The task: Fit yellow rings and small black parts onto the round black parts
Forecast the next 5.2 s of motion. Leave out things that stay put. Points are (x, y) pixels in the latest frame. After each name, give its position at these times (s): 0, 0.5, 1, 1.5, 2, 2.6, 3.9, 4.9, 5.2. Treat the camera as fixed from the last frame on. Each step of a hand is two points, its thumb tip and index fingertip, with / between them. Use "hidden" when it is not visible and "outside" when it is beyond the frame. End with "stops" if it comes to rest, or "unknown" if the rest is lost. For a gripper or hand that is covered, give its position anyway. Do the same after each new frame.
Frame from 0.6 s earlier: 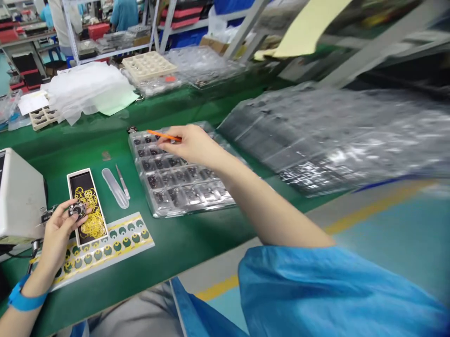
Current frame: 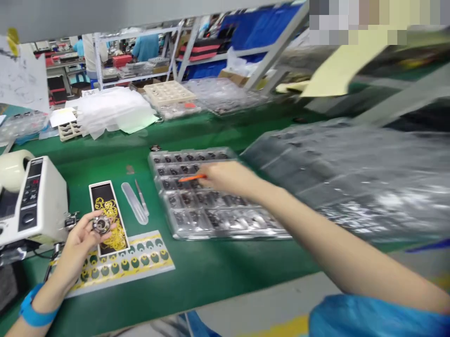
orange plastic stick: (193, 177) (130, 207) (125, 212) (115, 216) (111, 222) (116, 218) (126, 249) (128, 245) (128, 243)
round black part: (101, 225) (106, 225) (107, 226) (104, 226) (100, 229) (104, 231) (107, 240) (103, 245) (103, 241)
left hand: (102, 227)/(103, 212) (109, 233)/(108, 211) (111, 233)/(109, 212) (108, 229)/(106, 217) (107, 226)/(104, 219) (110, 230)/(109, 224) (111, 237)/(111, 230) (109, 242)/(106, 239) (111, 243)/(107, 236)
right hand: (201, 177)/(201, 183) (112, 219)/(115, 224) (111, 220)/(114, 225) (110, 221)/(109, 225) (110, 223)/(110, 230) (109, 224)/(115, 230) (116, 234)/(108, 238) (113, 241)/(115, 247) (112, 240)/(120, 248)

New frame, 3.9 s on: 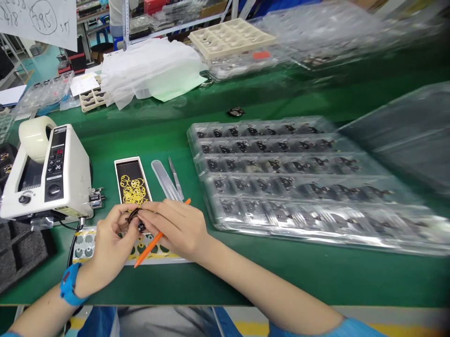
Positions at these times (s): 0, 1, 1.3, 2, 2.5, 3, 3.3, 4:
orange plastic stick: (162, 234) (163, 230) (163, 228) (158, 213) (163, 220) (172, 215) (167, 206) (153, 215)
round black part: (136, 221) (132, 226) (131, 222) (129, 215) (137, 225) (141, 216) (145, 213) (139, 226)
left hand: (141, 219)/(140, 210) (140, 223)/(136, 221) (141, 225)/(136, 217) (142, 213)/(137, 214) (129, 231)/(139, 213) (36, 227)/(40, 240) (44, 209)/(45, 225) (137, 228)/(131, 244)
right hand: (149, 217)/(138, 219) (145, 223)/(146, 230) (142, 222)/(153, 232) (137, 210)/(153, 228) (140, 217)/(150, 228) (146, 213)/(161, 225) (150, 208)/(156, 219) (145, 223)/(147, 233)

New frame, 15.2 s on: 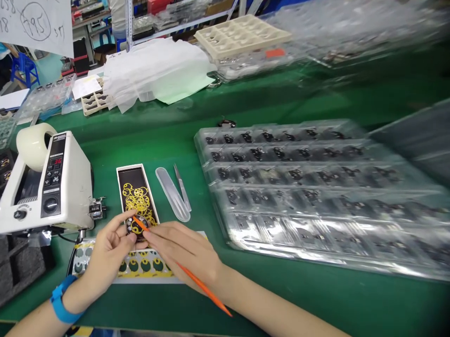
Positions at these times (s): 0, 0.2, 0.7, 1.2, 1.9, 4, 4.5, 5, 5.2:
orange plastic stick: (183, 267) (173, 269) (211, 260) (193, 252) (147, 236) (289, 239) (241, 142) (234, 152) (222, 150)
round black part: (137, 226) (136, 227) (132, 226) (126, 225) (131, 214) hidden (112, 211) (120, 210) (122, 212)
left hand: (139, 233)/(140, 211) (136, 229)/(139, 212) (138, 227)/(133, 214) (131, 225)/(127, 221) (132, 236)/(129, 209) unknown
right hand: (157, 244)/(141, 237) (157, 251)/(140, 242) (178, 232)/(160, 232) (175, 236)/(154, 228) (134, 220)/(130, 222) (288, 210)/(259, 202) (246, 145)/(246, 148) (235, 155)/(234, 156) (228, 152)/(221, 157)

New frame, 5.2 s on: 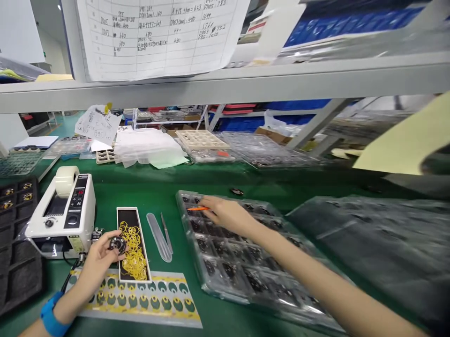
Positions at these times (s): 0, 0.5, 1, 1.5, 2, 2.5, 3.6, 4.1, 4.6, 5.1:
orange plastic stick: (198, 209) (146, 259) (158, 245) (161, 254) (161, 259) (162, 254) (161, 255) (156, 258) (150, 254) (149, 253)
round black part: (117, 245) (130, 257) (134, 252) (138, 259) (139, 258) (137, 256) (140, 257) (140, 258) (137, 259) (137, 261)
small black part with silver disc: hidden hidden (145, 251) (142, 259) (145, 262) (144, 262) (142, 258) (141, 259) hidden hidden
left hand: (123, 247)/(123, 233) (141, 268)/(138, 275) (135, 259)/(139, 240) (136, 266)/(143, 246) (141, 265)/(144, 251) (138, 265)/(144, 248) (140, 265)/(143, 246) (143, 267)/(143, 249) (142, 258)/(136, 253) (142, 261)/(139, 257)
right hand: (202, 211)/(198, 214) (136, 260)/(136, 263) (147, 246)/(147, 263) (146, 257)/(153, 270) (148, 261)/(155, 274) (149, 258)/(156, 269) (148, 256)/(149, 266) (147, 256)/(146, 266) (141, 259)/(142, 259) (141, 260)/(149, 267)

